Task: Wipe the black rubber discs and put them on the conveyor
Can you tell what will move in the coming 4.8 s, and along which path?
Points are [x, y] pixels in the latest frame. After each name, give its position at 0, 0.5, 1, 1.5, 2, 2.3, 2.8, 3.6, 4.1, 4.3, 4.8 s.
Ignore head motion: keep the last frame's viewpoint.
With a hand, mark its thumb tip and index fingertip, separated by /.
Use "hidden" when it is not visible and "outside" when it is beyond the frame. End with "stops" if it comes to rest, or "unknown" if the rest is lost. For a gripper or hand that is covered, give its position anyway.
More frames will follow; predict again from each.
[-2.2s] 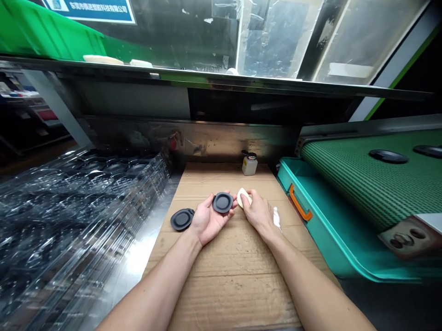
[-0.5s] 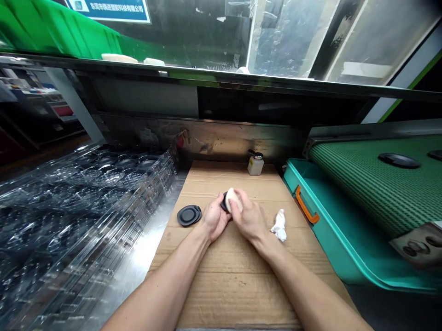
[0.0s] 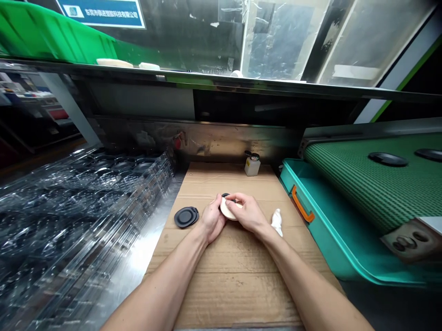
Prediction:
black rubber disc: [224, 197] [225, 203] [221, 204] [203, 207] [181, 215] [183, 215] [186, 216] [188, 212] stops
round white wiping pad: [229, 209] [232, 200] [227, 202] [245, 201] [244, 200] [244, 200] [244, 200] [244, 200] [245, 200] [244, 200] [248, 196]
left hand: [223, 194]/[233, 195] [222, 195]/[231, 194] [218, 194]/[228, 195] [208, 200]/[205, 201] [194, 214]/[186, 205] [187, 208]/[187, 203] [196, 231]/[187, 200] [200, 226]/[195, 209] [202, 223]/[198, 210] [201, 225]/[195, 210] [343, 160]/[330, 144]
right hand: [232, 202]/[227, 201] [233, 199]/[229, 196] [233, 199]/[233, 193] [246, 197]/[245, 194] [248, 197]/[246, 195] [248, 197]/[246, 196] [248, 197]/[246, 195] [248, 197]/[246, 195] [248, 197]/[246, 198] [248, 197]/[246, 197] [253, 195]/[250, 196]

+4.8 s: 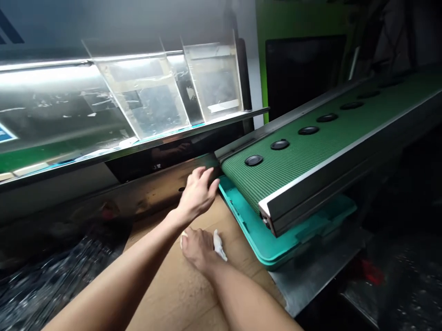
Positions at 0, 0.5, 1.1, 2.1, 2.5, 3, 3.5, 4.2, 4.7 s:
black rubber disc: [254, 160] [225, 175] [162, 253] [165, 256] [165, 250] [167, 256] [166, 252] [165, 258] [162, 259]
round white wiping pad: [183, 239] [183, 234] [183, 228] [169, 241] [166, 267] [175, 253] [171, 261] [167, 249] [164, 255]
left hand: [219, 181]/[214, 170] [227, 175]/[224, 171] [154, 245]/[162, 243] [155, 248]/[165, 240] [159, 246]/[169, 241] stops
right hand: [185, 237]/[188, 237] [189, 241]/[191, 244] [183, 229]/[189, 218] [169, 244]/[173, 233] [163, 261]/[166, 259] [170, 251]/[171, 250] [168, 253]/[170, 255] [168, 246]/[172, 238] [164, 249]/[169, 238]

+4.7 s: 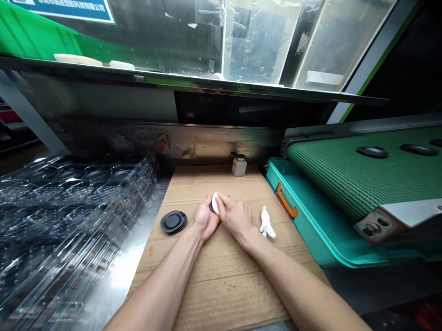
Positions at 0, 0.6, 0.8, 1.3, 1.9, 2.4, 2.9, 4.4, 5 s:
round white wiping pad: [215, 203] [226, 194] [227, 191] [220, 193] [220, 196] [229, 196] [230, 194] [235, 199] [235, 199]
crumpled white cloth: [267, 223] [267, 223] [267, 223] [267, 223] [267, 223] [267, 223] [267, 223] [257, 215] [222, 208]
left hand: [213, 195]/[224, 194] [214, 196]/[223, 195] [212, 196]/[223, 194] [211, 196]/[221, 192] [213, 195]/[223, 192] [212, 196]/[221, 192] [214, 195]/[224, 193] [209, 195]/[216, 190] [215, 197]/[221, 192]
right hand: [220, 198]/[220, 191] [222, 200]/[224, 189] [227, 194]/[227, 186] [219, 200]/[220, 193] [218, 202]/[220, 199] [226, 199]/[228, 192] [226, 196]/[227, 188] [246, 205]/[247, 209] [222, 207]/[221, 212]

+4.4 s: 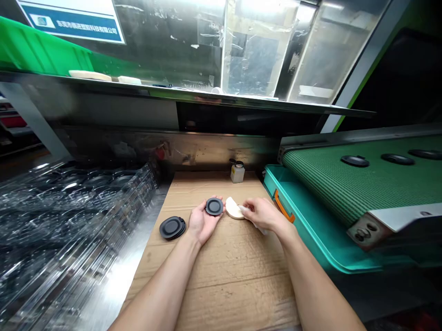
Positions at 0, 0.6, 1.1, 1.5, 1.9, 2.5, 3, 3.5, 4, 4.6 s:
round white wiping pad: [233, 209] [233, 209] [233, 209] [233, 209] [233, 209] [236, 198] [218, 198] [228, 203] [218, 200] [216, 202]
crumpled white cloth: [254, 221] [220, 213] [217, 205] [215, 219] [234, 226] [262, 230] stops
right hand: [244, 211]/[245, 215] [221, 213]/[220, 217] [222, 207]/[218, 209] [219, 217]/[218, 220] [227, 218]/[229, 223] [233, 204]/[232, 196] [213, 212]/[212, 201] [226, 208]/[229, 192] [219, 208]/[217, 200] [217, 209]/[216, 202]

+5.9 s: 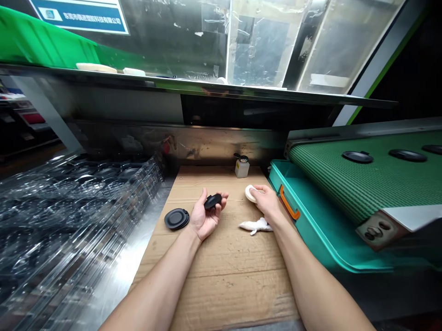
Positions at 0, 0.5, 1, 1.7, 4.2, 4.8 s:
black rubber disc: [213, 201] [213, 207] [216, 208] [216, 204] hidden [233, 222]
crumpled white cloth: [256, 225] [256, 225] [256, 225] [249, 185] [236, 208] [237, 207]
right hand: [251, 190]/[253, 189] [248, 195]/[249, 192] [249, 194]/[249, 190] [250, 169]/[249, 170] [230, 205]/[230, 209] [232, 206]/[232, 209]

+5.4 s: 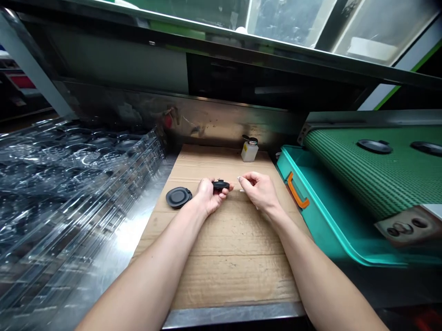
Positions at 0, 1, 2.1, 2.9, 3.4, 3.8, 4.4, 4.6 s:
black rubber disc: [220, 186] [233, 196] [241, 193] [222, 188] [231, 188] [236, 188] [236, 190] [224, 165]
crumpled white cloth: [241, 183] [242, 190] hidden [263, 208] [252, 232] stops
left hand: [215, 180]/[224, 180] [226, 179]/[237, 196] [227, 184]/[240, 201] [212, 178]/[231, 182] [238, 186]/[230, 177] [247, 196]/[233, 173] [245, 191]/[240, 184] [227, 161]/[223, 164]
right hand: [241, 178]/[240, 183] [236, 187]/[235, 190] [231, 194]/[232, 190] [241, 202]/[246, 202] [253, 172]/[255, 175] [248, 184]/[252, 178] stops

